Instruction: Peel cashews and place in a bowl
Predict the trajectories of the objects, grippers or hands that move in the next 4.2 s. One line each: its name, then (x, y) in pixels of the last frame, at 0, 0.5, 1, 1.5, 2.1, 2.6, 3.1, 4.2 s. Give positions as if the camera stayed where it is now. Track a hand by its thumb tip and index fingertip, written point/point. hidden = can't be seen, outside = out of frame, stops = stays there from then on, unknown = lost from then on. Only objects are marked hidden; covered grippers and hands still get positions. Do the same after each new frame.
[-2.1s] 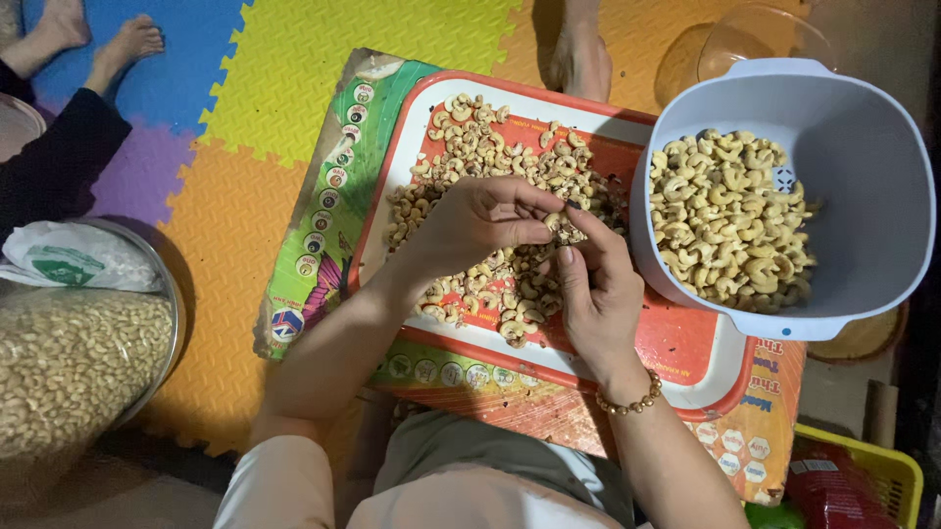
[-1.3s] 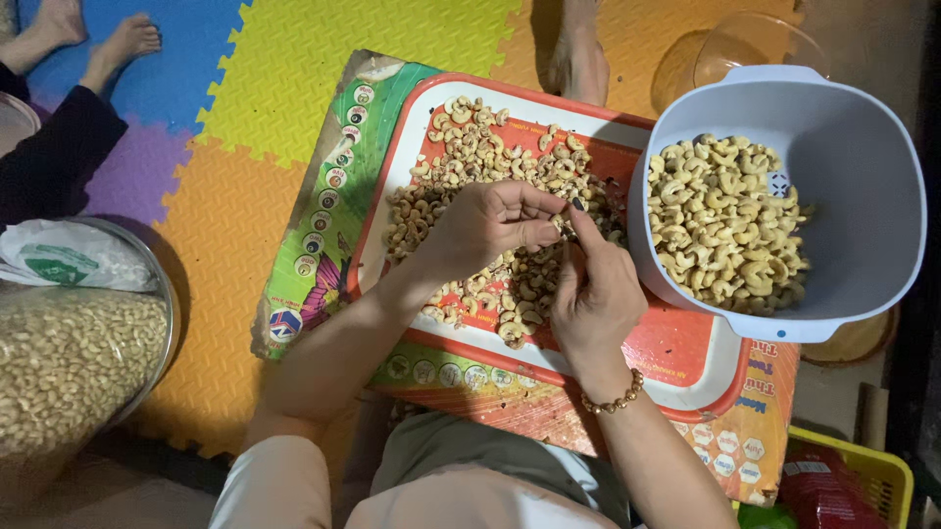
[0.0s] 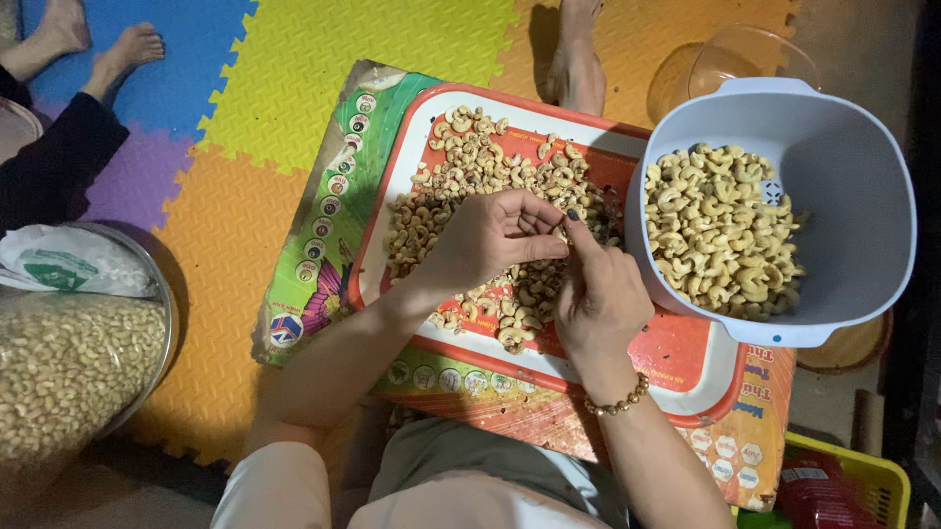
cashew nut: (559, 232) (563, 228) (562, 231) (566, 229) (560, 233) (565, 235) (566, 236) (550, 203)
left hand: (564, 247)/(561, 224) (562, 244)/(563, 221) (563, 244)/(560, 224) (558, 242)/(563, 229) (551, 239)/(565, 225) (564, 237)/(577, 225) (559, 235)/(569, 239) (538, 199)/(551, 204)
right hand: (581, 250)/(572, 223) (584, 252)/(588, 217) (583, 251)/(578, 222) (605, 248)/(598, 214) (583, 258)/(587, 218) (582, 254)/(583, 224) (589, 256)/(582, 224) (615, 244)/(609, 212)

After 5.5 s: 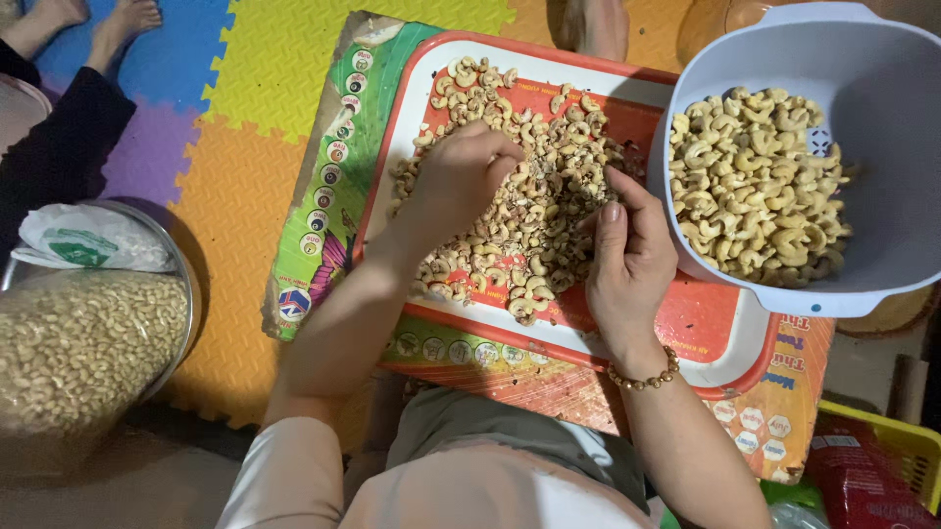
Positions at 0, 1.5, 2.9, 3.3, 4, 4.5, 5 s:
left hand: (515, 163)/(519, 157) (529, 190)/(534, 184) (559, 183)/(574, 175) (562, 193)/(576, 180) (569, 206)/(582, 180) (569, 206)/(581, 188) (562, 191)/(578, 182)
right hand: (622, 205)/(617, 173) (608, 207)/(601, 176) (593, 218)/(590, 177) (592, 216)/(595, 176) (593, 218)/(594, 185) (591, 219)/(580, 194) (599, 216)/(606, 176)

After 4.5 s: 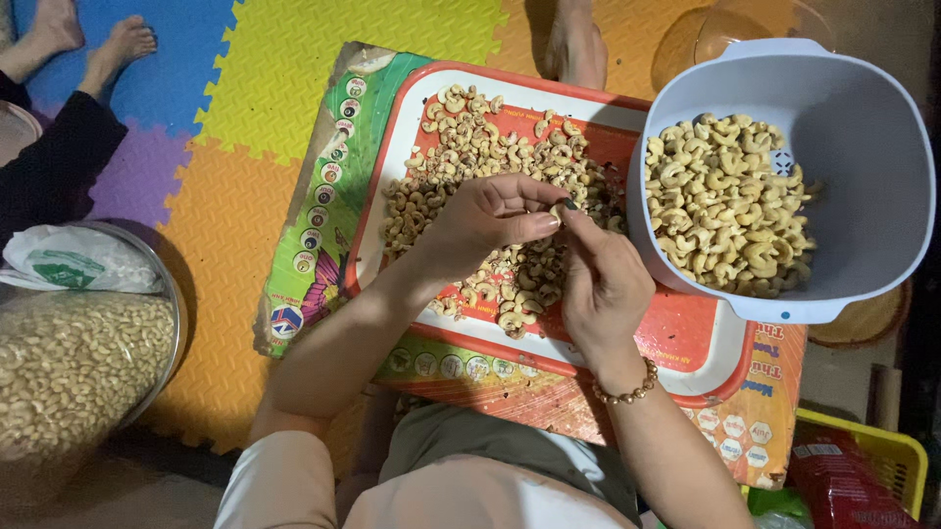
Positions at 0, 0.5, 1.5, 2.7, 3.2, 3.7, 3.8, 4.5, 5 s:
small metal peeling knife: (576, 220) (580, 219) (578, 216) hidden hidden hidden hidden (554, 227) (560, 226)
left hand: (556, 223)/(567, 206) (549, 208)/(563, 201) (554, 205)/(565, 206) (527, 216)/(520, 222) (506, 235)/(505, 228) (487, 279)/(478, 269) (486, 271)/(474, 274) (528, 207)/(538, 203) (536, 226)/(546, 205)
right hand: (576, 235)/(565, 211) (584, 231)/(589, 195) (592, 223)/(584, 190) (598, 225)/(602, 192) (592, 222)/(595, 191) (587, 227)/(590, 194) (584, 228)/(587, 194) (556, 239)/(554, 196) (559, 235)/(561, 194)

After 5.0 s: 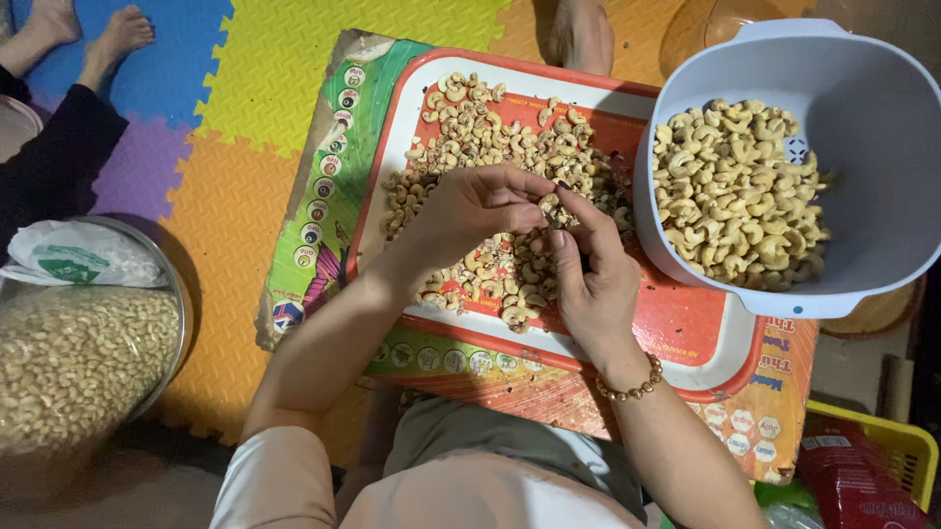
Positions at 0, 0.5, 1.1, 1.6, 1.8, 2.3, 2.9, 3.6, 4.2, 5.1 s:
right hand: (562, 228)/(564, 186) (565, 229)/(565, 191) (565, 225)/(566, 187) (572, 224)/(564, 198) (573, 221)/(562, 198) (586, 224)/(579, 190) (563, 231)/(569, 192) (568, 231)/(566, 206) (566, 230)/(564, 212) (596, 224)/(590, 194)

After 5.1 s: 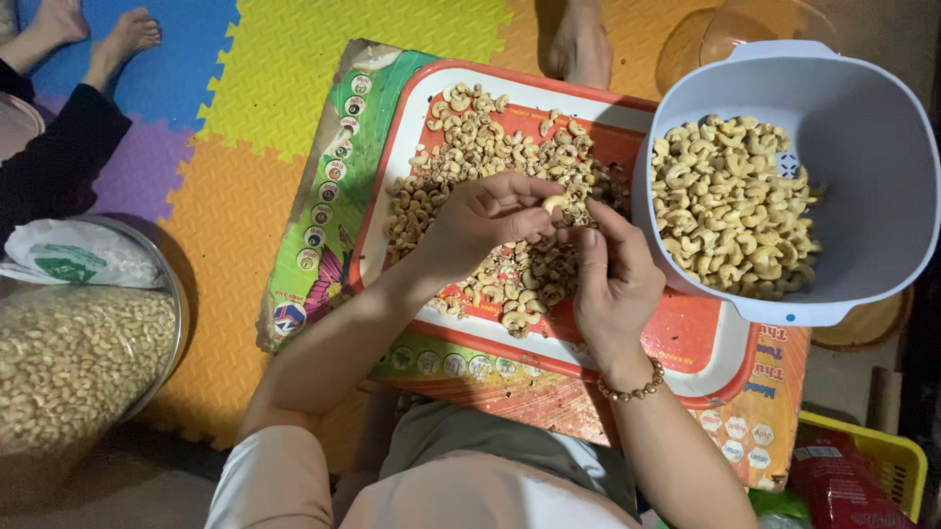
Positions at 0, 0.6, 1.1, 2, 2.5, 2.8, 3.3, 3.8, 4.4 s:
left hand: (548, 221)/(563, 199) (537, 209)/(553, 202) (541, 209)/(556, 203) (542, 205)/(554, 201) (541, 207)/(554, 205) (535, 202)/(552, 199) (546, 207)/(559, 205) (545, 208)/(557, 187) (547, 216)/(549, 198)
right hand: (597, 230)/(592, 201) (574, 228)/(577, 195) (569, 230)/(568, 202) (567, 226)/(566, 195) (576, 224)/(569, 199) (577, 226)/(574, 194) (585, 223)/(580, 194) (574, 235)/(569, 199) (570, 231)/(567, 196)

